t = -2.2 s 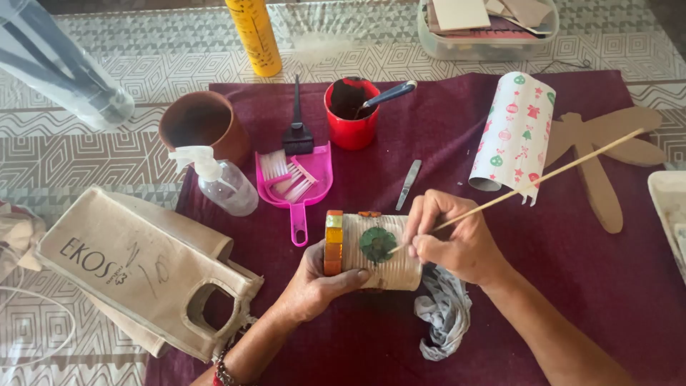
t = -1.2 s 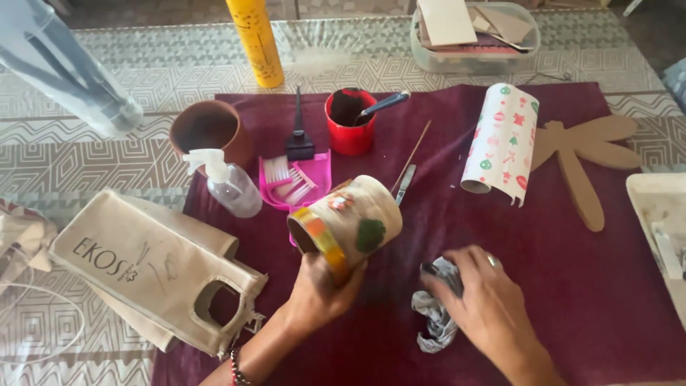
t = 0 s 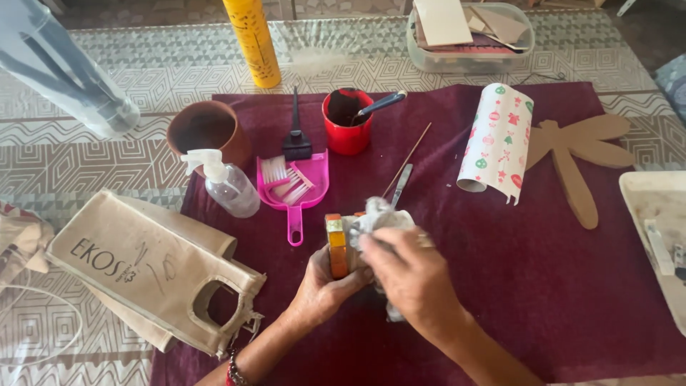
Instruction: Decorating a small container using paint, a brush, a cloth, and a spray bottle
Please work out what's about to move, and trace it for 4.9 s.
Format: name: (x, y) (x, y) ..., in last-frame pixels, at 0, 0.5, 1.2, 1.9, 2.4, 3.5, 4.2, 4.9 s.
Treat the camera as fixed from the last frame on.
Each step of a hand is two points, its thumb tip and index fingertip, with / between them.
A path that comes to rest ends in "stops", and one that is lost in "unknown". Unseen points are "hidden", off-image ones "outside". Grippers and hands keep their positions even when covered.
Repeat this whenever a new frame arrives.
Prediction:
stained grey cloth: (381, 220) (397, 232) (432, 252) (444, 288) (455, 301) (411, 255) (408, 262) (421, 242)
left hand: (371, 268)/(356, 267) (370, 271)/(369, 249) (367, 267)/(365, 245) (370, 271)/(367, 251) (371, 269)/(367, 249) (369, 270)/(368, 255) (370, 272)/(358, 263) (369, 271)/(368, 250)
right hand: (363, 252)/(363, 236) (412, 251)/(402, 235) (456, 246)/(472, 206) (490, 291)/(441, 282) (454, 314)/(468, 307) (389, 279)/(402, 283) (382, 287)/(395, 290) (427, 239)/(418, 228)

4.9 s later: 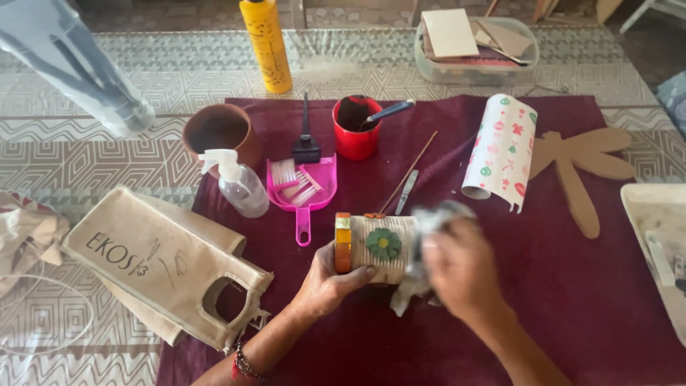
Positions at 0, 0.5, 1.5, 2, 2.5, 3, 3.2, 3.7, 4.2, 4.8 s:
stained grey cloth: (427, 241) (483, 254) (417, 257) (410, 263) (408, 264) (409, 258) (413, 267) (402, 264) stops
left hand: (374, 270)/(373, 250) (349, 276)/(376, 234) (372, 287)/(368, 277) (368, 287)/(370, 277) (369, 287)/(357, 283) (370, 287)/(364, 282) (371, 287)/(363, 283) (370, 287)/(367, 278) (371, 289)/(380, 272) (370, 285)/(356, 280)
right hand: (431, 240)/(423, 230) (508, 278)/(488, 238) (386, 268)/(403, 277) (383, 269)/(398, 297) (382, 263)/(397, 296) (375, 266)/(392, 272) (388, 265)/(398, 296) (376, 257)/(390, 288) (377, 265)/(390, 285) (388, 270)/(393, 279)

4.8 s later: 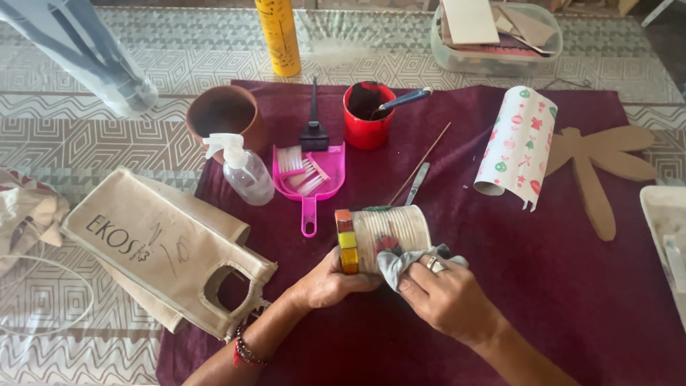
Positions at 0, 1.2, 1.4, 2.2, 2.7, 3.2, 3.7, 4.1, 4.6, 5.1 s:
stained grey cloth: (413, 263) (421, 267) (431, 270) (429, 266) (424, 266) (452, 289) (404, 254) (403, 256) stops
left hand: (378, 281)/(364, 276) (379, 281)/(385, 270) (380, 280)/(389, 268) (380, 280)/(385, 267) (377, 283)/(383, 272) (378, 284)/(389, 247) (382, 278)/(381, 270) (377, 276)/(387, 257) (379, 274)/(384, 262) (378, 274)/(390, 257)
right hand: (399, 268)/(404, 277) (394, 275)/(401, 285) (414, 288)/(412, 277) (397, 278)/(406, 291) (394, 279)/(394, 276) (482, 297)/(477, 285) (406, 262)/(403, 258) (407, 256)/(404, 257) (410, 257)/(403, 263) (404, 261)/(400, 261)

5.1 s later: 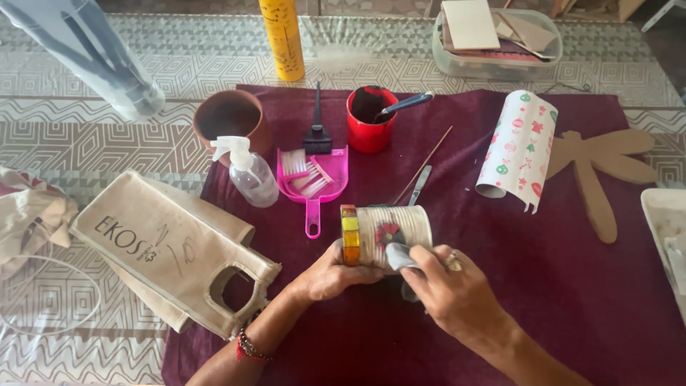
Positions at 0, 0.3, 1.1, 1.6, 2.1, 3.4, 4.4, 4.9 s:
stained grey cloth: (402, 258) (384, 246) (411, 273) (404, 238) (404, 239) (446, 280) (395, 251) (409, 255)
left hand: (382, 275)/(393, 258) (383, 275)/(396, 239) (382, 276)/(386, 268) (387, 280)/(392, 268) (386, 279)/(396, 262) (385, 278)/(396, 269) (385, 281)/(366, 276) (385, 282)/(394, 264)
right hand: (407, 261)/(403, 261) (395, 252)/(389, 250) (419, 279)/(409, 280) (407, 245)/(400, 240) (402, 246)/(400, 241) (389, 294)/(384, 279) (395, 256)/(392, 254) (407, 260)/(410, 251)

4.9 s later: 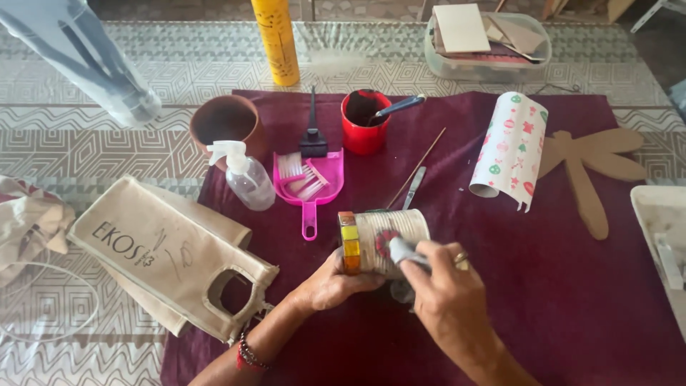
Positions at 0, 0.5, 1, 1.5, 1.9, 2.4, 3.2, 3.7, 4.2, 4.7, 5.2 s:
decorated tin can with flowers: (382, 240) (384, 243) (384, 241) (379, 240) (380, 244) (384, 245) (380, 242) (378, 243) (377, 233) (369, 227) (369, 220)
stained grey cloth: (404, 255) (427, 283) (414, 271) (392, 240) (397, 246) (427, 256) (467, 268) stops
black tint brush: (313, 132) (313, 132) (313, 132) (313, 132) (313, 132) (313, 132) (305, 105) (284, 87) (465, 187) (439, 224) (426, 237)
left hand: (380, 282)/(389, 264) (380, 282)/(389, 266) (380, 281)/(389, 267) (381, 281)/(379, 274) (382, 287)/(389, 272) (381, 284)/(390, 269) (380, 279)/(381, 272) (380, 282)/(380, 273) (374, 279)/(375, 256) (384, 279)/(399, 248) (384, 279)/(389, 246)
right hand: (401, 260)/(404, 251) (445, 260)/(440, 262) (422, 266)/(414, 278) (404, 248)/(389, 245) (395, 247)/(397, 241) (438, 241)/(430, 242) (304, 137)/(305, 113) (283, 117)/(299, 112) (421, 200)/(434, 193) (393, 237)/(405, 220) (396, 238)/(391, 231)

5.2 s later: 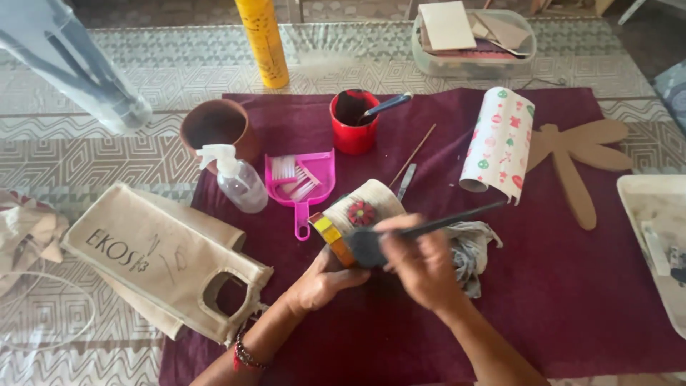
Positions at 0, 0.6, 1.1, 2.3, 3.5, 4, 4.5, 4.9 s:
decorated tin can with flowers: (357, 219) (351, 216) (357, 220) (362, 243) (357, 225) (358, 227) (358, 226) (363, 231)
black tint brush: (407, 233) (407, 249) (393, 258) (407, 212) stops
clear spray bottle: (238, 181) (238, 181) (238, 181) (238, 181) (442, 298) (437, 289) (457, 151) (399, 140)
left hand: (373, 275)/(377, 243) (331, 229)/(349, 220) (322, 219)/(356, 212) (366, 274)/(365, 244) (376, 255)/(350, 228) (378, 262)/(352, 234) (371, 241)/(359, 223) (318, 224)/(346, 224)
right hand: (381, 235)/(376, 228) (378, 243)/(375, 236) (371, 261)/(365, 248) (281, 185)/(275, 105) (397, 274)/(390, 273) (390, 254)/(385, 260) (453, 134)/(460, 116) (382, 143)/(410, 106)

